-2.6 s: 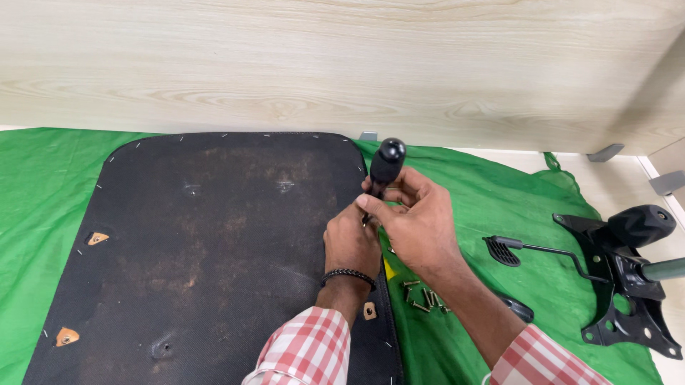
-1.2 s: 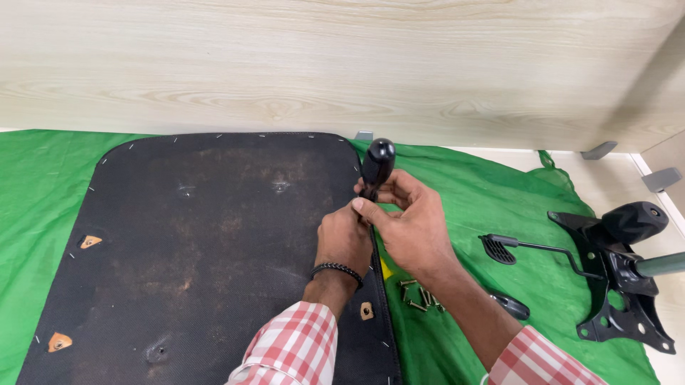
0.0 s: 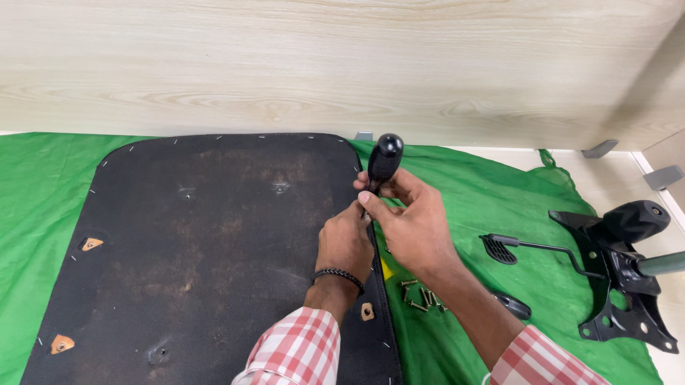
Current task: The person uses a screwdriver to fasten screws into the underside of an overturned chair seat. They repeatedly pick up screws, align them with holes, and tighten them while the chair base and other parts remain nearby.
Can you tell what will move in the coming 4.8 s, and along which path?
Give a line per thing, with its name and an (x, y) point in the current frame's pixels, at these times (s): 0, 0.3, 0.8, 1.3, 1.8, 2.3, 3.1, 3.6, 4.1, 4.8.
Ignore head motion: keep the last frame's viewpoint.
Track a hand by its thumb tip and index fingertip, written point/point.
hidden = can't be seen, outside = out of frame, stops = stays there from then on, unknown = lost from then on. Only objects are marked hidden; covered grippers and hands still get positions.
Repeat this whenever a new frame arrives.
black-handled screwdriver: (380, 173) (381, 187) (377, 179) (367, 169) (372, 179) (389, 185) (386, 182) (383, 185) (374, 177) (380, 183)
right hand: (363, 197)/(361, 177) (356, 206)/(370, 197) (359, 202)/(369, 189) (370, 196)/(369, 174) (357, 205)/(368, 185) (359, 206)/(373, 195) (364, 203)/(366, 183) (358, 206)/(374, 194) (360, 203)/(370, 189) (355, 205)/(365, 193)

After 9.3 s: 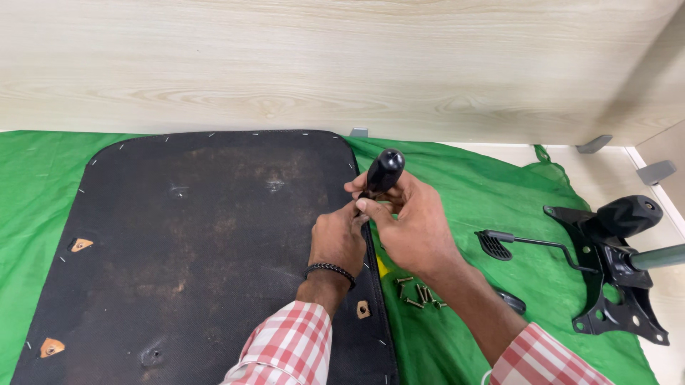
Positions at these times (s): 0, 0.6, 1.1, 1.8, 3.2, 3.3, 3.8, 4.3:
right hand: (363, 204)/(360, 184) (358, 203)/(371, 191) (360, 203)/(377, 193) (360, 204)/(377, 194) (363, 206)/(362, 192) (364, 206)/(365, 194) (359, 203)/(369, 196) (363, 205)/(384, 198)

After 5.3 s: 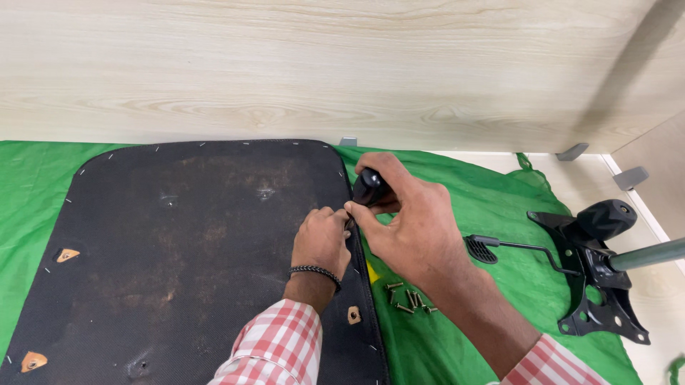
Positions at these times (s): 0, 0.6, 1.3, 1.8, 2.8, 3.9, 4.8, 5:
black-handled screwdriver: (367, 190) (375, 189) (371, 194) (378, 201) (369, 215) (365, 220) (373, 205) (363, 216)
right hand: (351, 207)/(361, 167) (354, 202)/(376, 172) (358, 197)/(378, 198) (356, 204)/(393, 212) (361, 224)/(388, 212) (361, 233)/(372, 222) (354, 216)/(392, 204) (359, 226)/(388, 211)

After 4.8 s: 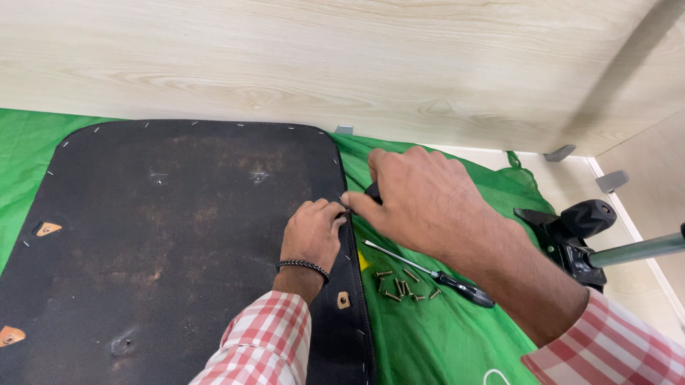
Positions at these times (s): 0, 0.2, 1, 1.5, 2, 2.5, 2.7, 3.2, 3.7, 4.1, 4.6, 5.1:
black-handled screwdriver: (371, 194) (361, 205) (358, 205) (361, 212) (355, 211) (379, 206) (403, 218) (443, 289) (469, 322) (456, 316) (454, 325) (459, 327)
left hand: (342, 219)/(341, 213) (342, 219)/(341, 214) (342, 220)/(340, 217) (346, 220)/(338, 218) (346, 220)/(338, 216) (343, 222)/(340, 217) (343, 224)/(338, 218) (337, 257)/(335, 214) (393, 299)/(384, 255) (408, 309)/(413, 295) (411, 305)/(415, 296) (435, 293)/(425, 286)
right hand: (352, 204)/(390, 194) (357, 214)/(386, 201) (360, 220)/(387, 198) (364, 218)/(387, 209) (355, 216)/(390, 217) (373, 204)/(408, 216) (400, 218)/(427, 220) (460, 291)/(456, 301) (469, 337)/(472, 333) (466, 344)/(479, 329) (462, 356)/(474, 342) (470, 354)/(469, 348)

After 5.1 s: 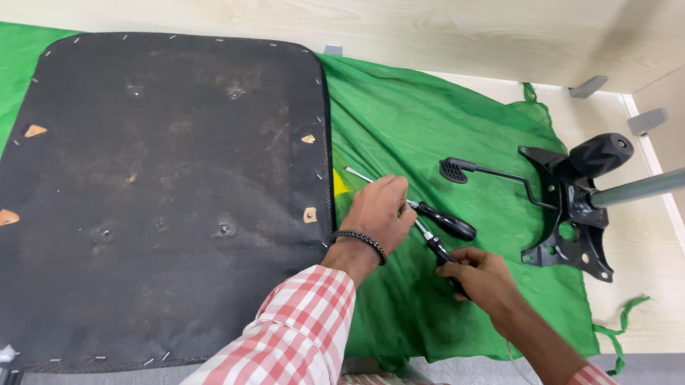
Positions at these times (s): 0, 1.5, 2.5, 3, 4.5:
black-handled screwdriver: (437, 247) (382, 258) (374, 238) (378, 227) (379, 212)
left hand: (407, 205)/(398, 198) (323, 196)/(323, 188) (323, 205)/(324, 194) stops
right hand: (442, 269)/(444, 266) (391, 285)/(389, 288) (365, 253)/(388, 221) (373, 242)/(391, 209) (382, 234)/(384, 201)

